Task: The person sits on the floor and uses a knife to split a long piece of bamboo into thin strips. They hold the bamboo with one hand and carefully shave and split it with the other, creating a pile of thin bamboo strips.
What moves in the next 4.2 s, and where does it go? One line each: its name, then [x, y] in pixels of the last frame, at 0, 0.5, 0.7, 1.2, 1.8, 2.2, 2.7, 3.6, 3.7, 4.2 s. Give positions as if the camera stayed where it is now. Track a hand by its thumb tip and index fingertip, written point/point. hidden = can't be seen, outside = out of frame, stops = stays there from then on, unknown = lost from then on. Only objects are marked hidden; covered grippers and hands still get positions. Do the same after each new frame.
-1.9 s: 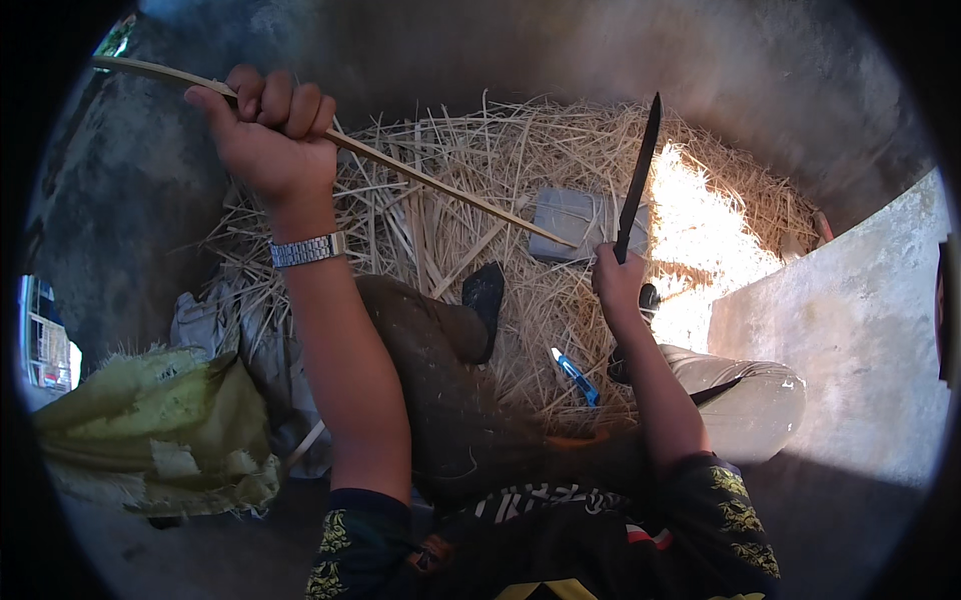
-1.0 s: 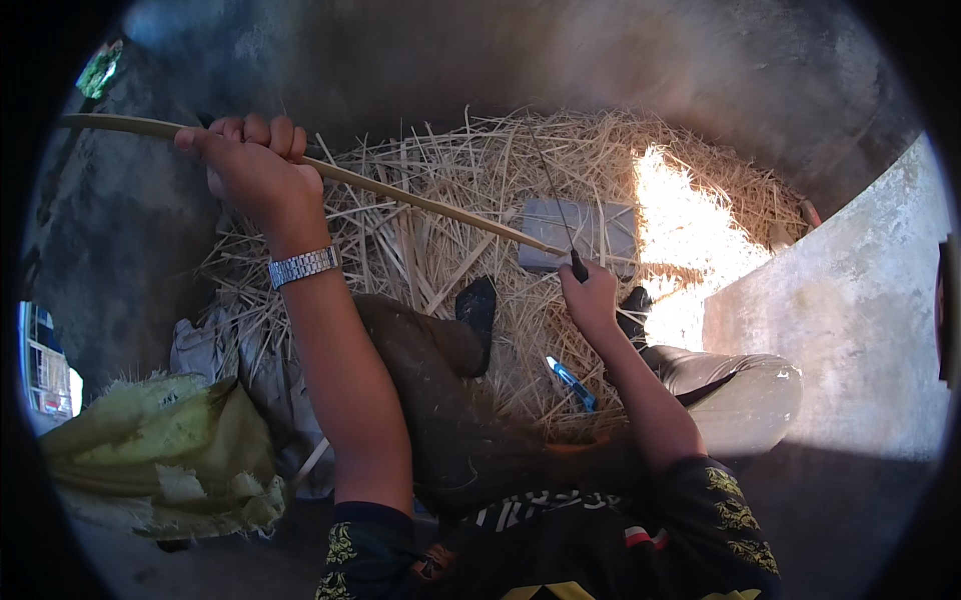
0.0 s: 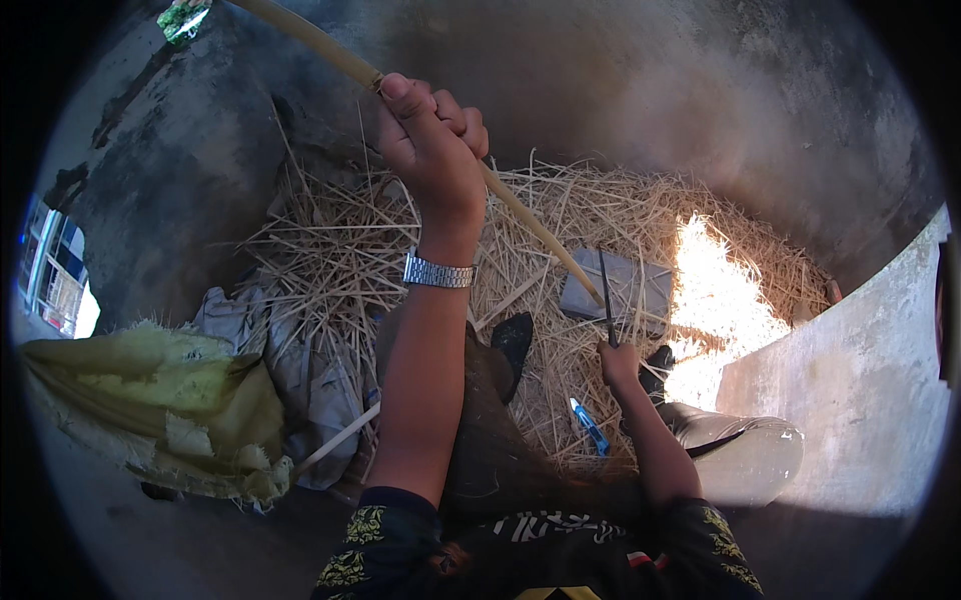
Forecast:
long bamboo strip: [490, 180] [477, 182] [452, 178] [444, 175] [446, 176] [446, 174] [446, 174] [486, 177] [476, 176] [472, 183]
large black knife: [607, 300] [610, 320] [637, 251] [636, 254] [599, 313] [609, 297] [605, 324] [643, 310] [631, 310] [622, 275]
left hand: [374, 78]/[423, 108] [331, 98]/[401, 118] [321, 97]/[391, 116] [311, 92]/[373, 125] [311, 93]/[379, 123] [309, 97]/[379, 120] [316, 94]/[386, 116] [356, 112]/[425, 132] [344, 104]/[417, 127] [332, 90]/[403, 123]
right hand: [600, 340]/[605, 355] [606, 357]/[613, 372] [620, 315]/[622, 333] [612, 320]/[615, 339] [608, 347]/[610, 360] [606, 342]/[611, 355] [607, 352]/[613, 368] [626, 336]/[630, 347] [614, 339]/[620, 350] [604, 318]/[608, 337]

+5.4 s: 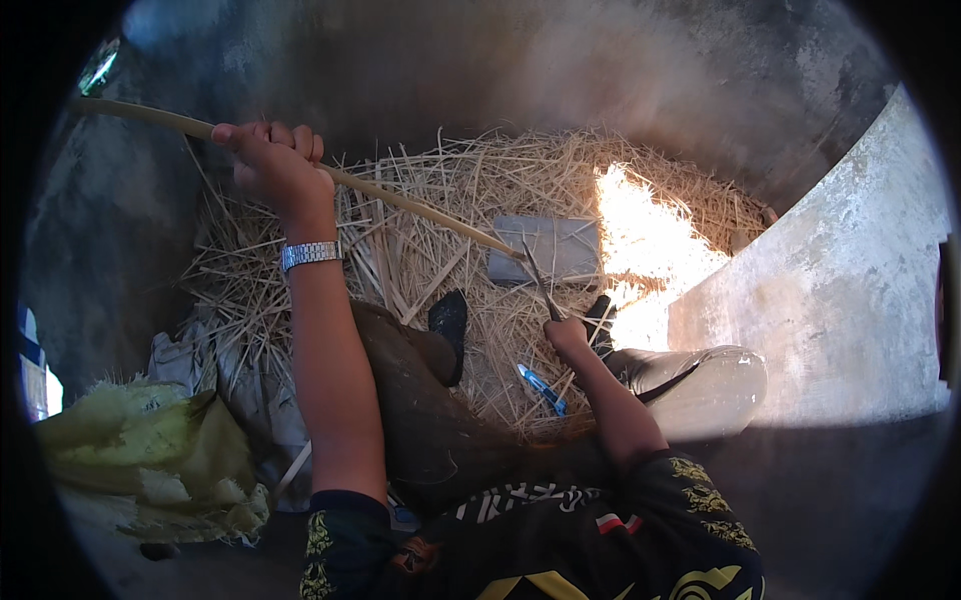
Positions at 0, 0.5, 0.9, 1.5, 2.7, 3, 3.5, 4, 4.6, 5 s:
long bamboo strip: [333, 175] [332, 178] [347, 168] [348, 172] [353, 163] [352, 168] [350, 164] [354, 166] [336, 184] [346, 182]
large black knife: [539, 280] [519, 277] [610, 251] [525, 277] [564, 254] [530, 279] [534, 279] [548, 284] [548, 250] [534, 268]
left hand: [205, 130]/[264, 143] [208, 131]/[264, 144] [219, 124]/[279, 134] [212, 120]/[274, 135] [221, 117]/[286, 129] [210, 117]/[279, 132] [212, 104]/[284, 116] [217, 111]/[286, 121] [198, 151]/[264, 160] [200, 143]/[267, 150]
right hand: [547, 321]/[556, 331] [515, 320]/[517, 336] [547, 283]/[548, 299] [522, 322]/[530, 336] [556, 304]/[560, 317] [525, 328]/[536, 343] [533, 325]/[538, 341] [545, 324]/[553, 333] [544, 301]/[550, 316] [538, 310]/[547, 325]

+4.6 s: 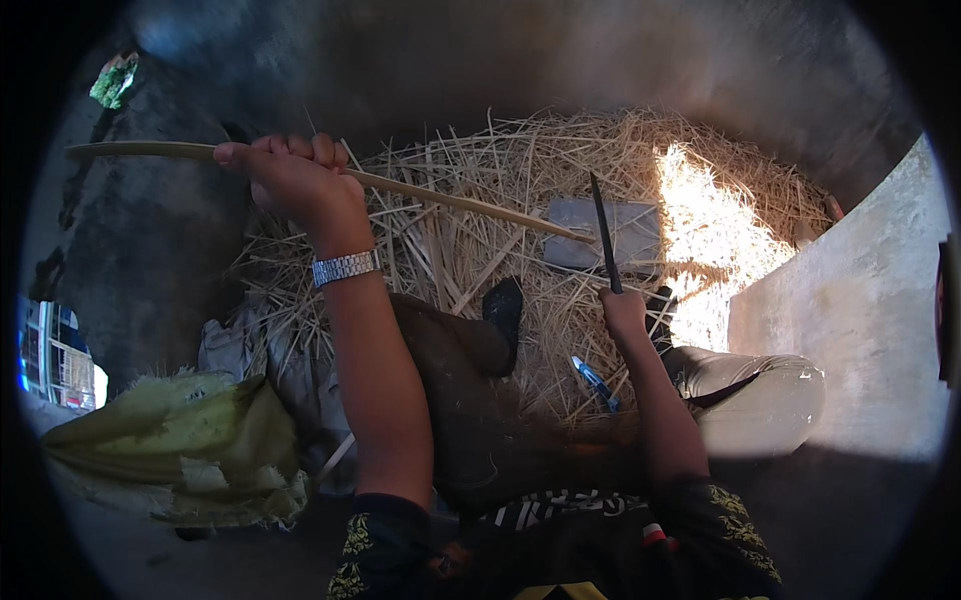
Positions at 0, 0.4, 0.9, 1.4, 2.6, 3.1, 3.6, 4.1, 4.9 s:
long bamboo strip: [363, 178] [374, 176] [367, 177] [363, 175] [437, 176] [446, 208] [431, 186] [413, 204] [321, 156]
large black knife: [607, 237] [592, 256] [595, 252] [602, 271] [623, 179] [639, 198] [607, 259] [575, 241] [577, 271]
left hand: [210, 161]/[284, 161] [211, 153]/[285, 150] [214, 156]/[284, 152] [210, 158]/[286, 148] [303, 105]/[369, 121] [312, 125]/[385, 137] [306, 124]/[394, 135] [260, 132]/[349, 156] [250, 175]/[395, 173]
right hand: [602, 292]/[608, 307] [595, 301]/[605, 317] [596, 298]/[606, 314] [599, 316]/[608, 330] [610, 251]/[615, 272] [621, 302]/[630, 326] [609, 335]/[619, 356] [578, 349]/[591, 371] [592, 362]/[606, 375]

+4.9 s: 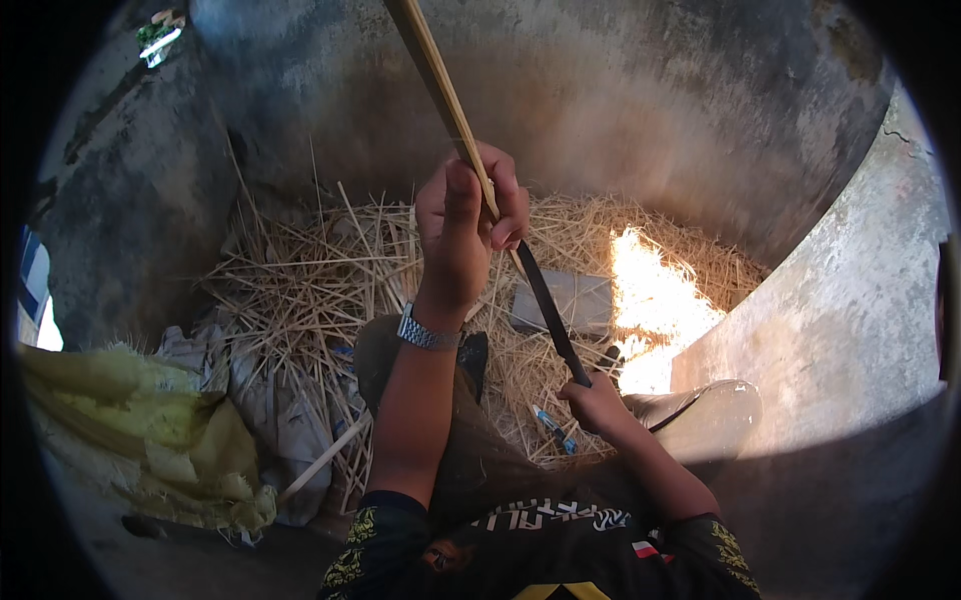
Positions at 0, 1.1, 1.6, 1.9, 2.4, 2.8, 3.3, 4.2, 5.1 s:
long bamboo strip: [480, 172] [444, 163] [446, 179] [432, 173] [431, 173] [408, 177] [415, 189] [428, 198] [408, 195]
large black knife: [551, 315] [600, 240] [568, 297] [610, 249] [568, 293] [568, 314] [577, 282] [574, 320] [544, 311]
left hand: [448, 163]/[505, 199] [432, 178]/[481, 205] [441, 196]/[491, 211] [427, 188]/[480, 208] [430, 186]/[478, 210] [418, 179]/[461, 214] [425, 188]/[465, 229] [433, 202]/[475, 226] [415, 194]/[459, 221]
right hand: [561, 390]/[573, 400] [594, 349]/[608, 370] [573, 360]/[595, 375] [597, 347]/[614, 375] [577, 373]/[589, 392] [586, 375]/[598, 395] [589, 367]/[601, 388] [588, 364]/[600, 376] [556, 342]/[562, 354]

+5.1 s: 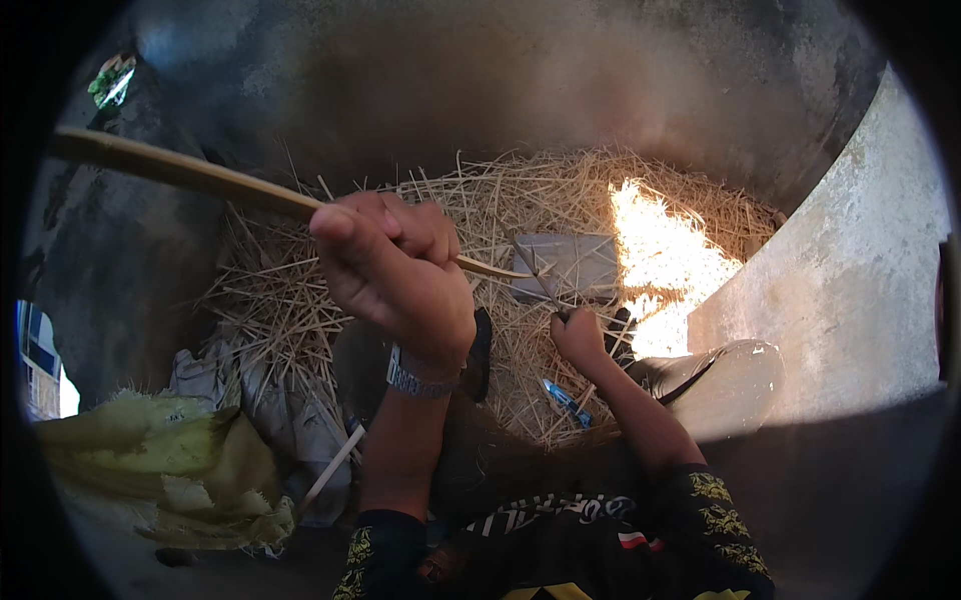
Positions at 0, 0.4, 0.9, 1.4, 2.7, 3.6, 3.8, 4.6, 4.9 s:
long bamboo strip: [308, 210] [280, 185] [279, 198] [294, 98] [514, 115] [454, 129] [447, 127] [383, 167] [396, 187]
large black knife: [541, 282] [530, 258] [537, 268] [520, 245] [588, 225] [551, 196] [552, 270] [570, 184] [530, 261]
left hand: [304, 211]/[383, 220] [274, 196]/[348, 203] [280, 204]/[352, 213] [297, 97]/[358, 128] outside/[468, 3] [353, 20]/[389, 43] [342, 24]/[378, 38] [240, 107]/[303, 138] [240, 142]/[309, 164]
right hand: [556, 313]/[565, 325] [534, 322]/[546, 336] [549, 307]/[556, 321] [527, 289]/[540, 298] [585, 261]/[583, 279] [554, 260]/[548, 280] [544, 289]/[546, 315] [569, 241]/[555, 271] [539, 294]/[538, 317]

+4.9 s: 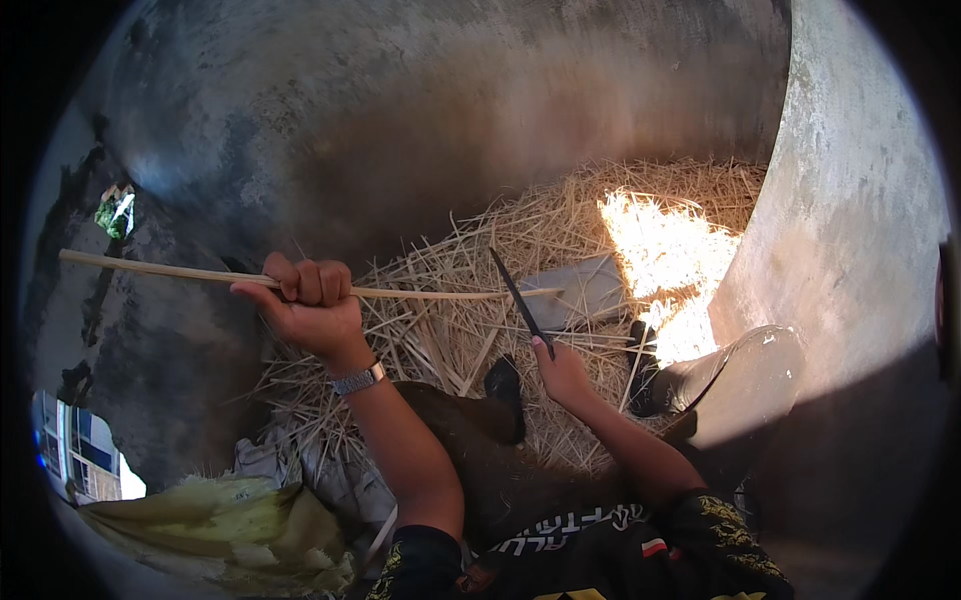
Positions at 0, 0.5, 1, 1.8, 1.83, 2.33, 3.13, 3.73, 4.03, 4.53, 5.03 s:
long bamboo strip: [357, 291] [367, 293] [373, 311] [365, 313] [363, 316] [446, 227] [488, 178] [464, 210] [440, 199] [396, 333] [414, 365]
large black knife: [522, 307] [542, 310] [547, 318] [549, 296] [537, 283] [602, 204] [596, 321] [582, 297] [568, 299] [577, 328] [572, 357]
left hand: [232, 289]/[287, 292] [242, 291]/[298, 292] [232, 316]/[296, 314] [221, 318]/[290, 307] [217, 321]/[286, 309] [285, 145]/[369, 155] [362, 57]/[427, 87] [370, 100]/[416, 113] [460, 193]/[454, 191] [438, 334]/[430, 340] [454, 337]/[449, 354]
right hand: [536, 336]/[544, 356] [553, 341]/[568, 354] [552, 343]/[565, 357] [554, 319]/[564, 335] [549, 316]/[559, 331] [599, 281]/[595, 300] [590, 335]/[599, 354] [576, 323]/[588, 334] [566, 328]/[578, 339] [564, 364]/[586, 356] [499, 361]/[483, 385]

